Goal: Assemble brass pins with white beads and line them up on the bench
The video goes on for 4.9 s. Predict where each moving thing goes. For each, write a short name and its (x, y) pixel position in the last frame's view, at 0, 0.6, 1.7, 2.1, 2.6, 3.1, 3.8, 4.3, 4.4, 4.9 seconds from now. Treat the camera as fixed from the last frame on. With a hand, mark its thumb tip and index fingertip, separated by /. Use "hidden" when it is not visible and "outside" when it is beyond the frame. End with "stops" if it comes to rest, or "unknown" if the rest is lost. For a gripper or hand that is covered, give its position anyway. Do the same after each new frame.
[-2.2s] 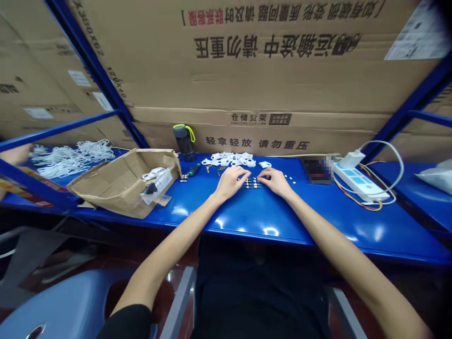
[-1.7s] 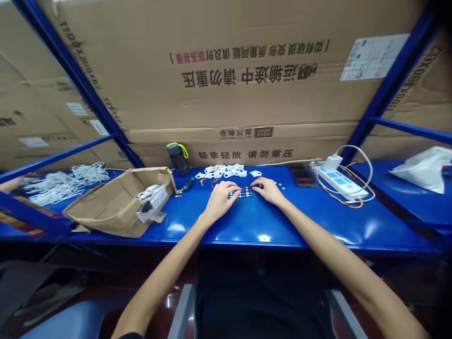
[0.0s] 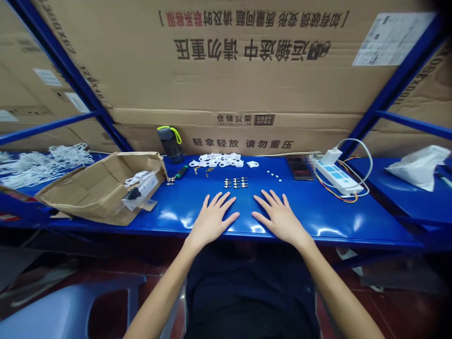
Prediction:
brass pin: (207, 174) (207, 174) (207, 174) (206, 174) (205, 174) (204, 175) (245, 171) (246, 172) (246, 171) (247, 169)
small white bead: (280, 180) (280, 180) (280, 180) (279, 180) (279, 180) (280, 181) (250, 170) stops

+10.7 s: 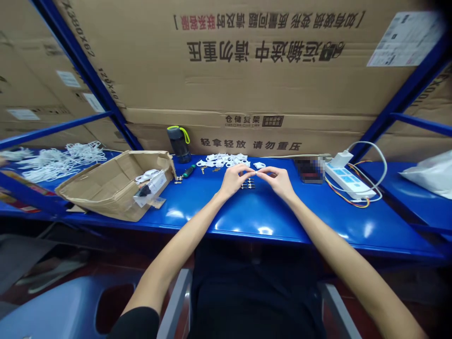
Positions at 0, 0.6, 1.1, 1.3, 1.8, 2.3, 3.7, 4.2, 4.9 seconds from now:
brass pin: (256, 173) (259, 186) stops
small white bead: (256, 173) (259, 186) stops
brass pin: (216, 170) (216, 170) (216, 170) (216, 170) hidden hidden (220, 174) (236, 168) (247, 177)
small white bead: hidden hidden hidden hidden hidden (279, 176) (275, 176) (261, 174) (250, 177)
left hand: (256, 173)/(256, 174) (251, 168)/(252, 169) (251, 168)/(250, 170) (249, 166)/(249, 168) (230, 164)/(230, 165) (217, 167)/(217, 168) (221, 174)/(221, 176) (236, 171)/(238, 170) (248, 181)/(248, 179)
right hand: (257, 173)/(257, 174) (261, 186)/(260, 187) (262, 188)/(261, 188) (265, 184)/(264, 185) (282, 175)/(282, 173) (282, 175)/(280, 176) (279, 177)/(276, 179) (262, 173)/(261, 174) (252, 179)/(249, 180)

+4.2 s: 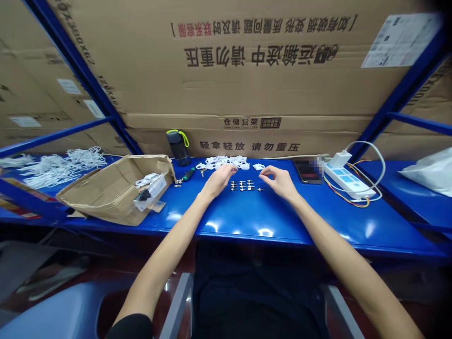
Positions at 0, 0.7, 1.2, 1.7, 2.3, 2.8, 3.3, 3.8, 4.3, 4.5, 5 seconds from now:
brass pin: (235, 170) (246, 179) (248, 179) (248, 177) (248, 178) stops
small white bead: (260, 175) (249, 179) (250, 178) (251, 176) (251, 178) stops
left hand: (235, 173)/(238, 173) (248, 183)/(247, 181) (246, 180)/(246, 179) (247, 178)/(246, 180) (248, 178)/(246, 180) (250, 180)/(248, 181) (248, 179)/(247, 179) (247, 181)/(249, 181) stops
right hand: (261, 175)/(260, 176) (251, 181)/(249, 182) (252, 179)/(250, 179) (254, 177)/(253, 176) (252, 179)/(252, 178) (251, 181)/(251, 179) (252, 178)/(252, 178) (251, 180)/(250, 181) stops

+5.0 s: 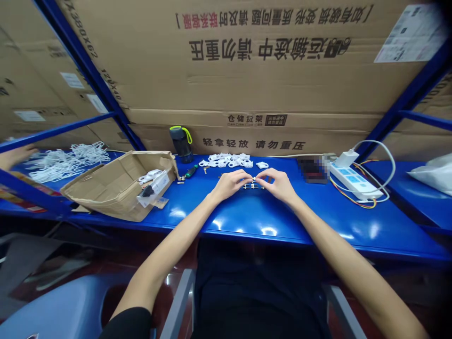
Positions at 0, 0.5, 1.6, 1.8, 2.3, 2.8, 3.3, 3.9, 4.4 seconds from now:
brass pin: (254, 179) (263, 183) (263, 184) (263, 184) (263, 184) (263, 184) (263, 184) hidden hidden
small white bead: (254, 179) (263, 183) (263, 184) (263, 184) (263, 184) (263, 184) (263, 184) hidden hidden
brass pin: hidden hidden hidden hidden (225, 175) (224, 174) (225, 171) (251, 177) (251, 178)
small white bead: hidden hidden hidden hidden hidden (277, 175) (274, 172) (253, 177) (253, 177)
left hand: (251, 180)/(252, 180) (250, 179)/(251, 179) (228, 167)/(232, 167) (222, 169)/(226, 166) (217, 173)/(218, 167) (222, 173)/(222, 174) (225, 170)/(224, 173) (249, 177)/(250, 178) (250, 177)/(250, 177)
right hand: (256, 180)/(256, 181) (264, 183)/(264, 185) (282, 174)/(278, 175) (283, 173)/(280, 171) (279, 173)/(277, 173) (280, 174)/(278, 176) (276, 171)/(275, 172) (254, 178)/(254, 178) (255, 177)/(255, 177)

